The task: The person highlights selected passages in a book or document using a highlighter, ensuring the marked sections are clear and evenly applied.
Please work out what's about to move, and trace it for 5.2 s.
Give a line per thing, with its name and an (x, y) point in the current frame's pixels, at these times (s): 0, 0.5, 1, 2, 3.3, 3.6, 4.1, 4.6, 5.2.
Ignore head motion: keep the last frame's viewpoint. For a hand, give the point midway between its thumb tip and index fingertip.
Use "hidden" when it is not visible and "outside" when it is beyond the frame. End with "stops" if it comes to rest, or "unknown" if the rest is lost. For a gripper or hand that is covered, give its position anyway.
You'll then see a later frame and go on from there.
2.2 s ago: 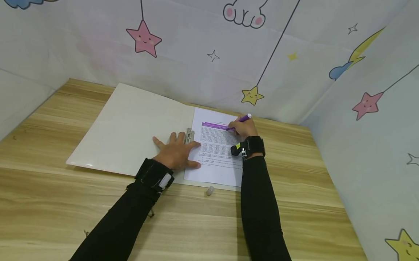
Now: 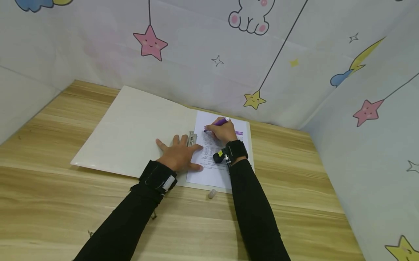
purple highlighter pen: (217, 125) (218, 124) (220, 125) (226, 125) (234, 127) (237, 127) (240, 128) (244, 129) (248, 129)
right hand: (206, 128) (207, 128) (210, 129) (215, 131) (224, 132) (226, 133) (229, 133) (233, 134) (237, 135)

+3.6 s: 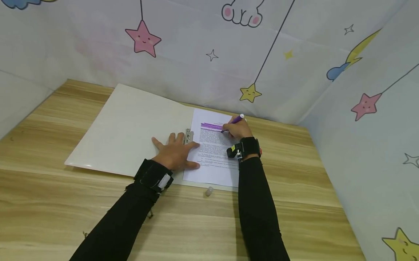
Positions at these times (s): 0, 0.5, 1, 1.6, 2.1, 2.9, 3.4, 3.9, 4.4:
purple highlighter pen: (233, 123) (236, 124) (240, 125) (244, 125) (247, 126) (252, 127) (253, 120) (214, 121) (213, 121)
right hand: (223, 129) (226, 129) (229, 130) (233, 131) (236, 131) (241, 131) (239, 122) (203, 123) (201, 125)

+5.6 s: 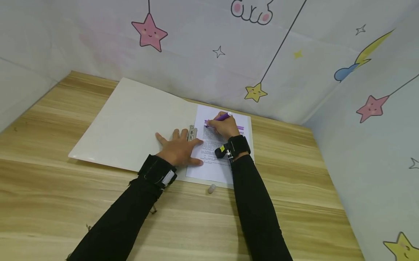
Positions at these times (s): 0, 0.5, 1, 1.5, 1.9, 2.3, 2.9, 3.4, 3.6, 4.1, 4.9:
purple highlighter pen: (219, 120) (221, 121) (224, 121) (226, 121) (229, 121) (230, 121) (234, 122) (237, 123) (239, 123) (242, 123) (246, 124)
right hand: (207, 124) (210, 125) (213, 125) (215, 125) (217, 126) (219, 126) (223, 127) (227, 128) (228, 128) (230, 129) (234, 129)

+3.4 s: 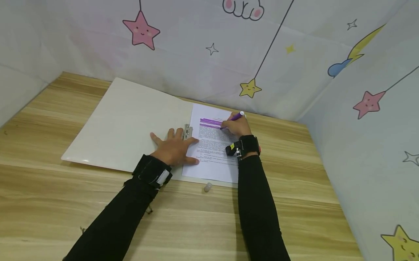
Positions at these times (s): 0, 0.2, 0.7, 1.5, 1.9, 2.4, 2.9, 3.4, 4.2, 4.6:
purple highlighter pen: (232, 120) (234, 121) (237, 121) (241, 122) (243, 122) (248, 123) (252, 124) (253, 114) (212, 119) (212, 119)
right hand: (222, 126) (223, 126) (225, 126) (230, 127) (232, 127) (236, 127) (241, 128) (237, 116) (202, 121) (201, 122)

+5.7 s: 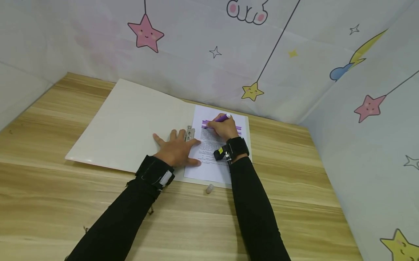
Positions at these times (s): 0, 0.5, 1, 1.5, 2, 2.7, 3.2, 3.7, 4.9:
purple highlighter pen: (218, 122) (220, 122) (223, 122) (226, 122) (228, 122) (232, 122) (235, 123) (238, 123) (246, 125)
right hand: (207, 125) (209, 126) (212, 126) (215, 127) (217, 127) (222, 127) (226, 128) (228, 128) (236, 129)

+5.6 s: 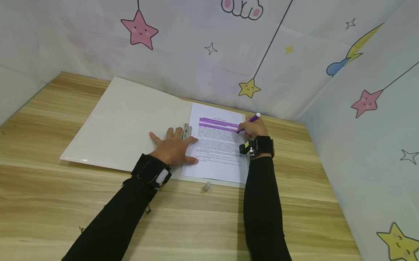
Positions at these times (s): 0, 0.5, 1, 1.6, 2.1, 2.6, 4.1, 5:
purple highlighter pen: (249, 123) (253, 123) (222, 116) (212, 120) (211, 121) (212, 120) (219, 121) (222, 119)
right hand: (239, 128) (240, 126) (211, 119) (201, 123) (201, 124) (201, 124) (208, 125) (212, 124)

